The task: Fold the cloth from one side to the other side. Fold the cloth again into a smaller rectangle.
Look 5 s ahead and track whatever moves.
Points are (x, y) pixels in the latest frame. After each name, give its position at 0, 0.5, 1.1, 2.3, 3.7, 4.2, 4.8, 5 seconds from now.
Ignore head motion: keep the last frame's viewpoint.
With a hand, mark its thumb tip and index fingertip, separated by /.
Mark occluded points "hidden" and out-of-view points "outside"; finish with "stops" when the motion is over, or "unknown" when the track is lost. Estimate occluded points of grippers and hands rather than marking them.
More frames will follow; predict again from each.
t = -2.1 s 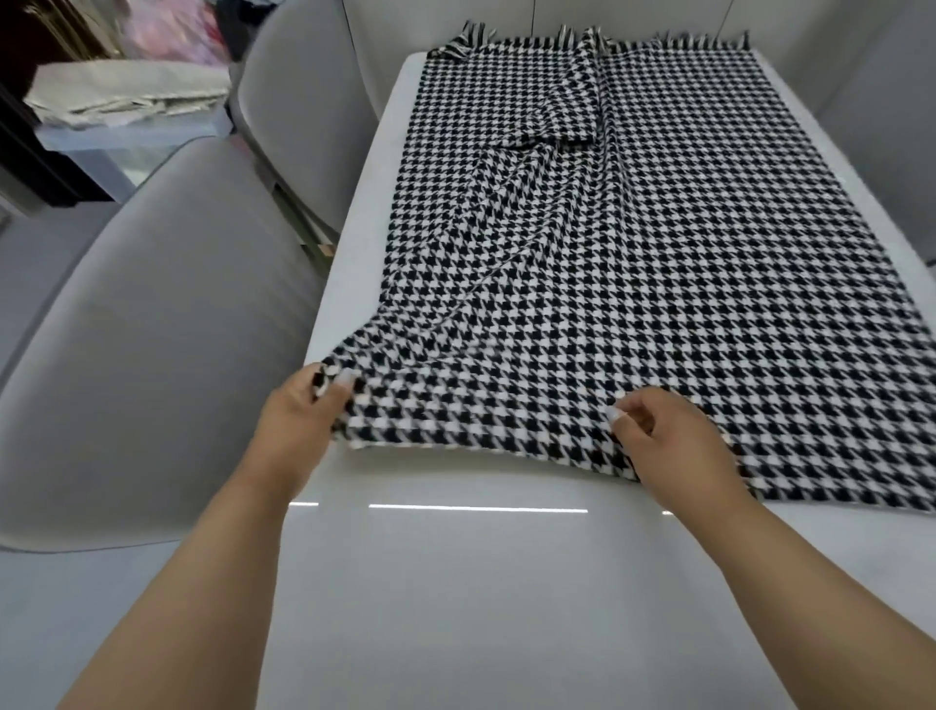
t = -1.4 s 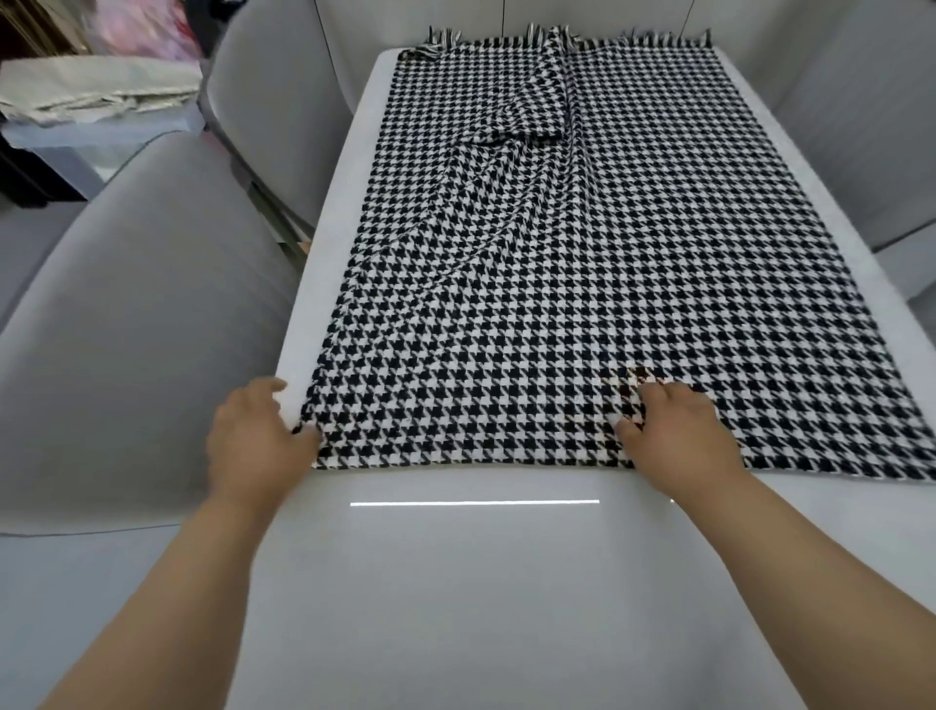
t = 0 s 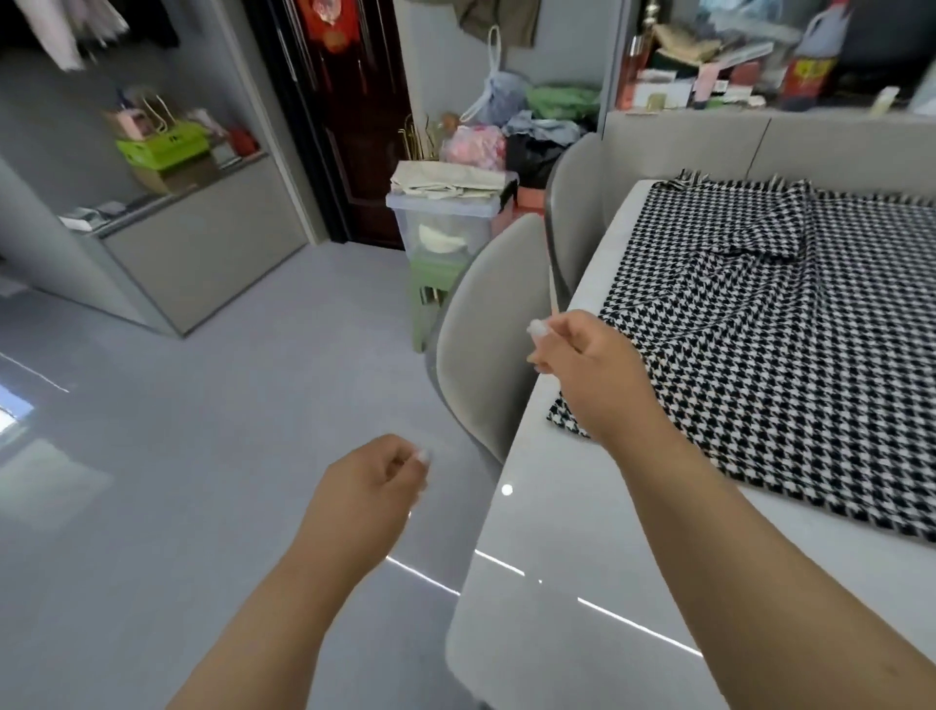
black and white houndstooth cloth: (812, 300) (812, 300) (812, 300) (812, 300) (779, 266) (752, 228) (744, 202) (742, 210)
left hand: (420, 449)/(422, 477) (213, 402)/(213, 419) (362, 241)/(358, 248) (632, 152)/(648, 149) (696, 192)/(695, 206) (699, 181)/(700, 189) (691, 175)/(701, 174) (685, 189)/(695, 190)
right hand: (531, 321)/(527, 341) (324, 321)/(330, 342) (426, 203)/(427, 220) (643, 180)/(661, 192) (719, 243)/(726, 259) (668, 202)/(688, 217) (660, 193)/(659, 200) (665, 200)/(662, 207)

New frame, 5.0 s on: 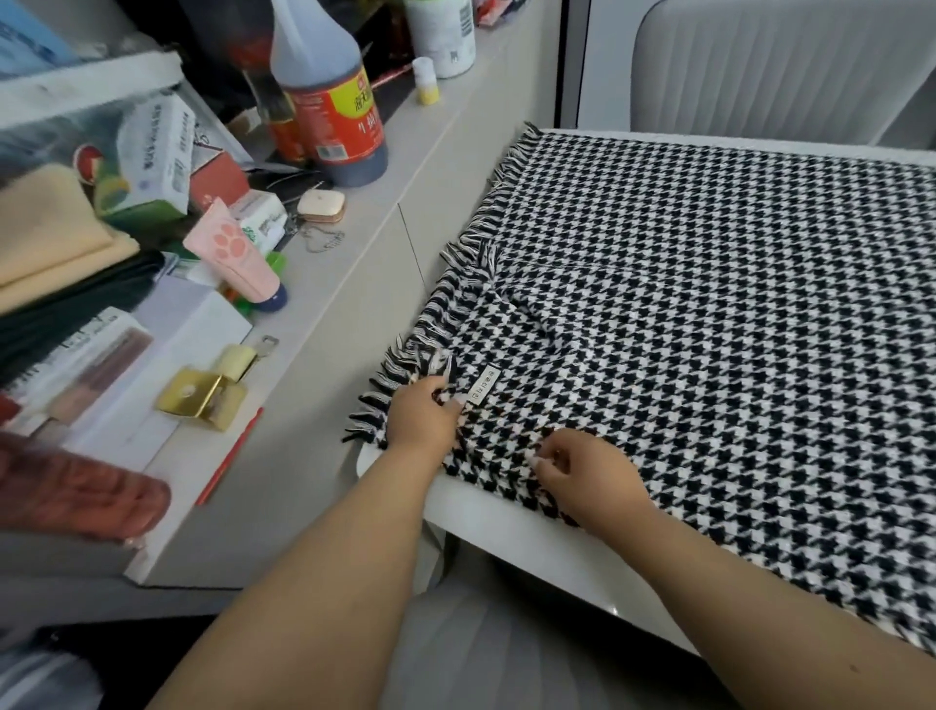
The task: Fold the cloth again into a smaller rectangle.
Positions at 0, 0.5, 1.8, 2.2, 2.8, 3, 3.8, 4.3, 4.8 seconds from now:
black and white houndstooth cloth: (724, 337) (734, 344) (760, 348) (796, 356) (823, 379) (838, 372) outside stops
left hand: (459, 394)/(445, 374) (451, 397)/(415, 360) (759, 573)/(747, 553) (792, 579)/(797, 567) outside outside outside outside outside
right hand: (532, 450)/(539, 459) (538, 488)/(550, 460) outside outside outside outside unknown

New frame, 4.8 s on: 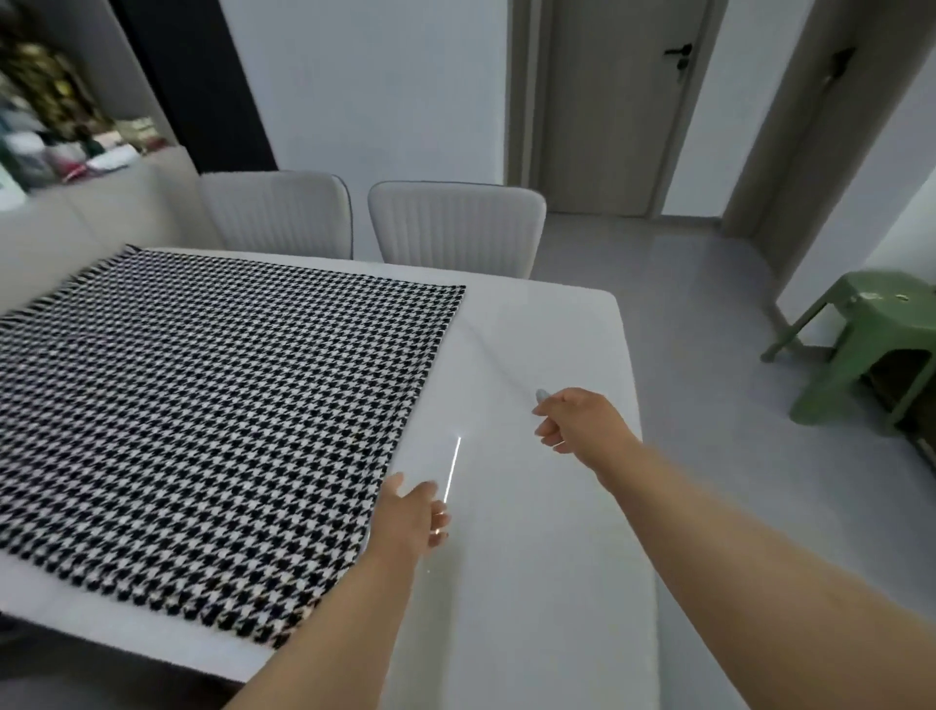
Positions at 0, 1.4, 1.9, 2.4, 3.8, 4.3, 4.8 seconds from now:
black and white houndstooth cloth: (205, 388) (219, 365) (277, 373) (406, 369) (326, 393) (279, 426) (258, 449)
left hand: (433, 490)/(407, 473) (340, 510)/(310, 519) (412, 503)/(366, 514) (604, 510)/(557, 507) (174, 360)/(170, 393) outside outside
right hand: (538, 392)/(535, 415) (426, 320)/(432, 313) (473, 297)/(460, 299) (594, 255)/(577, 266) (326, 179)/(339, 212) (233, 199)/(246, 226) (196, 257)/(209, 268)

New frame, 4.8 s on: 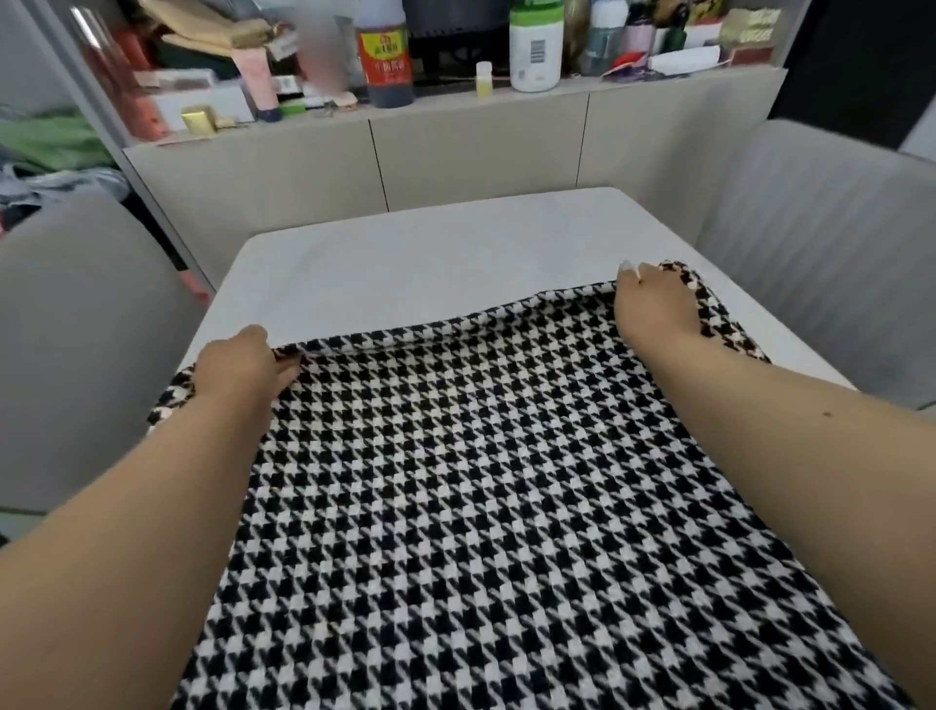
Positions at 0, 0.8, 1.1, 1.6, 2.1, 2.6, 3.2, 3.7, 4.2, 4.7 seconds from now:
black and white houndstooth cloth: (490, 512) (502, 496) (497, 493) (510, 488) (502, 485) (498, 500) (482, 507) (478, 500) (491, 485) (503, 528)
left hand: (258, 334)/(261, 341) (391, 402)/(356, 378) (392, 402)/(357, 376) (390, 403)/(365, 371) (270, 398)/(227, 380) (390, 443)/(358, 402) outside/(426, 672) outside outside outside
right hand: (632, 260)/(638, 280) (693, 331)/(713, 319) (725, 332)/(714, 306) (550, 366)/(594, 335) (548, 368)/(591, 336) (679, 419)/(705, 377) (824, 689)/(854, 628) outside outside/(895, 705) outside

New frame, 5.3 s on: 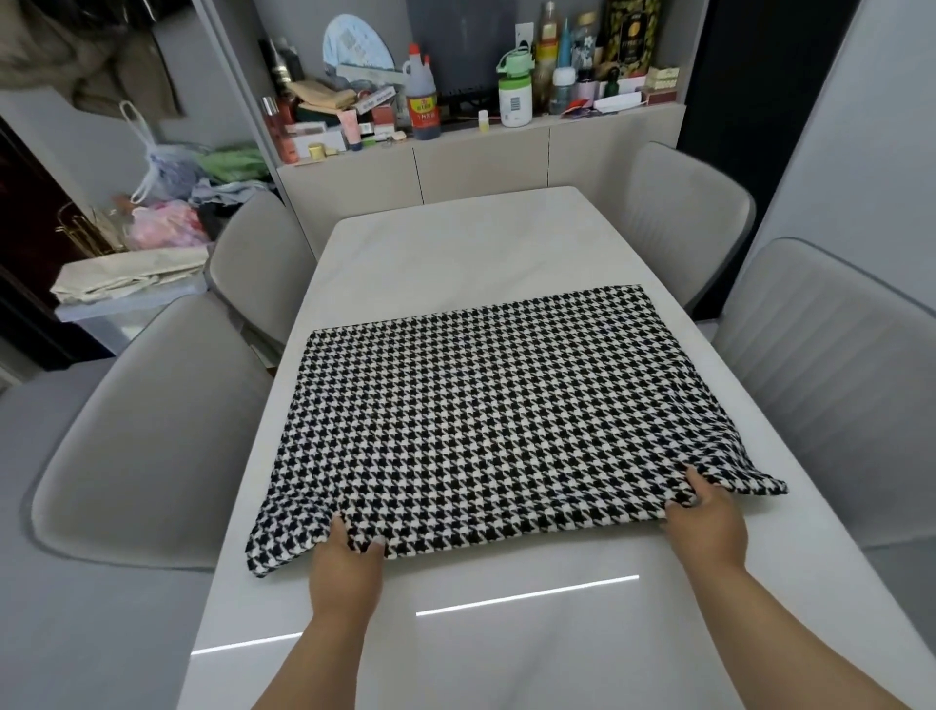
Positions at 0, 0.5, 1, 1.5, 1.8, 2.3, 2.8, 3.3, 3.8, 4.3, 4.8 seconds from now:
black and white houndstooth cloth: (497, 417) (510, 479) (502, 500) (468, 512) (468, 512) (472, 516) (453, 529) (443, 536) (429, 543) (434, 549) (432, 552)
left hand: (379, 540)/(334, 518) outside/(309, 676) (340, 663)/(295, 639) (741, 578)/(718, 551) (828, 589)/(812, 550) (808, 574)/(797, 548) (677, 522)/(649, 516) (418, 557)/(412, 522) (228, 629)/(223, 605) (215, 642)/(210, 635) (339, 516)/(328, 479)
right hand: (676, 508)/(690, 468) (766, 666)/(768, 605) (785, 670)/(778, 672) (776, 490)/(786, 510) (746, 409)/(750, 420) (680, 384)/(694, 391) (611, 354)/(630, 339) (439, 339)/(468, 317) (292, 399)/(307, 390) (280, 433)/(282, 412) (350, 478)/(354, 444)

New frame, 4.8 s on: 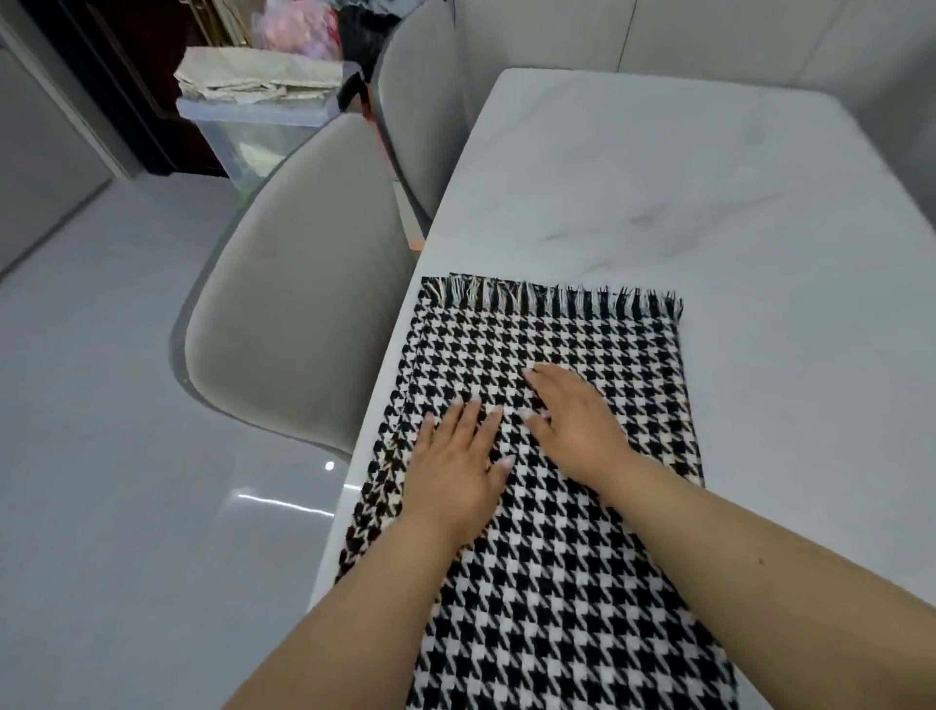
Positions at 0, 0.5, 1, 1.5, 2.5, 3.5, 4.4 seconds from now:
black and white houndstooth cloth: (541, 490) (534, 476) (534, 482) (529, 467) (541, 482) (560, 431) (567, 472)
left hand: (513, 449)/(497, 397) (532, 367)/(516, 325) (547, 419)/(524, 363) (472, 542)/(453, 469) outside/(479, 694) (452, 383)/(492, 391) (502, 369)/(482, 352)
right hand: (525, 405)/(530, 363) (610, 363)/(634, 328) (611, 373)/(645, 336) (620, 542)/(635, 470) outside/(769, 677) (856, 409)/(783, 442) (655, 357)/(648, 315)

